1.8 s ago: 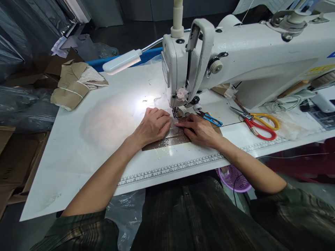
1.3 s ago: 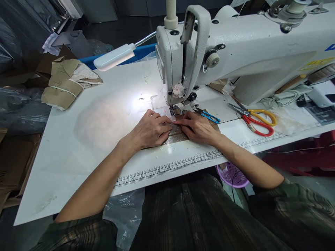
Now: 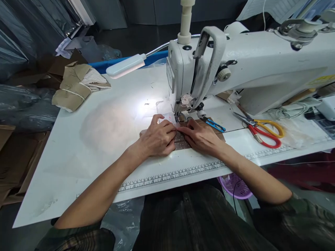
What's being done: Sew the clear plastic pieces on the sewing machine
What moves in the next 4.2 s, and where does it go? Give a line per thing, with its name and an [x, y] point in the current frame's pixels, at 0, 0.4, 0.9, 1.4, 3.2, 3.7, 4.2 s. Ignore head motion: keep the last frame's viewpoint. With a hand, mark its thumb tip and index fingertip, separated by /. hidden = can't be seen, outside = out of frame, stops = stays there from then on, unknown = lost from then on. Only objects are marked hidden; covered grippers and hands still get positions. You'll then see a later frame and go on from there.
clear plastic piece: [171, 124] [170, 123] [169, 118] [169, 116] [165, 124] [163, 126] [162, 129]
left hand: [174, 140]/[174, 138] [174, 139]/[176, 135] [175, 138]/[178, 130] [177, 135]/[176, 124] [163, 116]/[169, 115] [163, 119]/[157, 124] [159, 118]/[160, 122]
right hand: [184, 134]/[177, 129] [184, 132]/[176, 127] [183, 131]/[177, 127] [188, 124]/[186, 128] unknown

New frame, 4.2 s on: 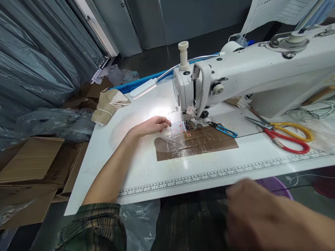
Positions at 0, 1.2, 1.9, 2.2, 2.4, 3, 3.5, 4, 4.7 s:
clear plastic piece: [174, 135] [177, 137] [177, 136] [177, 136] [176, 136] [167, 134] [166, 128] [163, 123] [155, 122]
blue thread snips: [224, 130] [200, 135] [182, 130] [180, 129] [179, 128] [199, 122] [218, 116] stops
left hand: [171, 126]/[171, 129] [181, 134]/[179, 126] [180, 132]/[178, 124] [179, 132]/[177, 125] [178, 130]/[176, 124] [161, 116]/[162, 114] [165, 105]/[159, 110] [159, 111]/[156, 98] [150, 114]/[164, 105]

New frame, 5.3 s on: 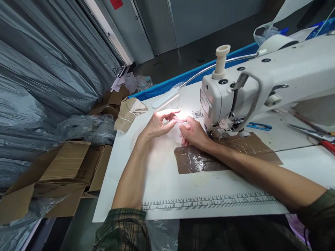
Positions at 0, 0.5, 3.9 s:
clear plastic piece: [176, 127] [178, 116] [174, 115]
left hand: [176, 123]/[181, 114] [176, 121]/[179, 112] [170, 116]/[170, 111]
right hand: [178, 127]/[179, 125] [182, 126]/[184, 127] [276, 211]/[273, 221]

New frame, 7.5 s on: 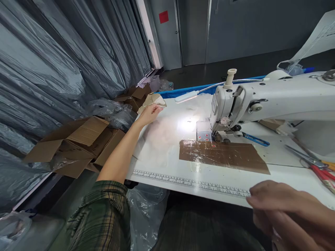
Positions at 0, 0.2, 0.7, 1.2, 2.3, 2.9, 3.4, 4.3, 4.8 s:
clear plastic piece: hidden [158, 128] [182, 134] [206, 152] [212, 156] [213, 158] [203, 183] [212, 155] [208, 155]
left hand: [160, 112]/[160, 112] [157, 121]/[160, 117] [189, 128]/[184, 127] [209, 141]/[202, 143] [199, 154]/[196, 145] [212, 171]/[216, 171] [205, 157]/[199, 161] [211, 150]/[213, 151] [208, 148]/[207, 150]
right hand: [268, 216]/[252, 206] [254, 189]/[244, 185] [241, 177]/[230, 171] [224, 161]/[218, 144] [223, 146]/[224, 150] [203, 147]/[206, 161] [211, 168]/[201, 165] [223, 144]/[219, 144] [212, 154]/[215, 161]

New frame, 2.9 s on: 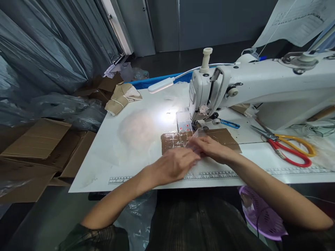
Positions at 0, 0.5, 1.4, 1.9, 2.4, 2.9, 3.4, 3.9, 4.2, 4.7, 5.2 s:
clear plastic piece: [195, 150] [188, 180] [194, 146] [190, 148] [183, 134] [190, 139] [188, 141] [192, 142] stops
left hand: [195, 164]/[199, 162] [188, 152]/[182, 156] [193, 141]/[195, 142] [189, 140]/[188, 142] unknown
right hand: [185, 140]/[188, 153] [194, 163]/[184, 160] [203, 134]/[199, 134] [194, 146]/[197, 152] [191, 141]/[190, 134] [197, 137]/[190, 133] [202, 146]/[192, 143] [202, 139]/[191, 135] [200, 139]/[191, 135] [200, 138]/[191, 135] [205, 137]/[195, 133]

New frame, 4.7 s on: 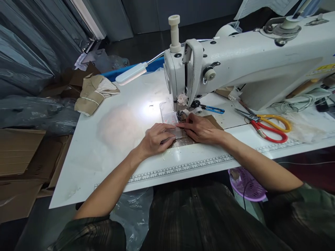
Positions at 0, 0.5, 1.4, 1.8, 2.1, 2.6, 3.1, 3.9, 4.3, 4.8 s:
left hand: [174, 139]/[174, 140] [174, 137]/[175, 137] [177, 139]/[178, 138] [176, 138]/[178, 139] [176, 138]/[178, 138] [178, 142]/[176, 131] [175, 133]/[176, 128] [173, 132]/[176, 125] [177, 134]/[178, 125] [178, 131]/[178, 125]
right hand: [186, 129]/[177, 127] [190, 127]/[181, 125] [188, 131]/[178, 129] [193, 128]/[181, 126] [189, 135]/[179, 135] stops

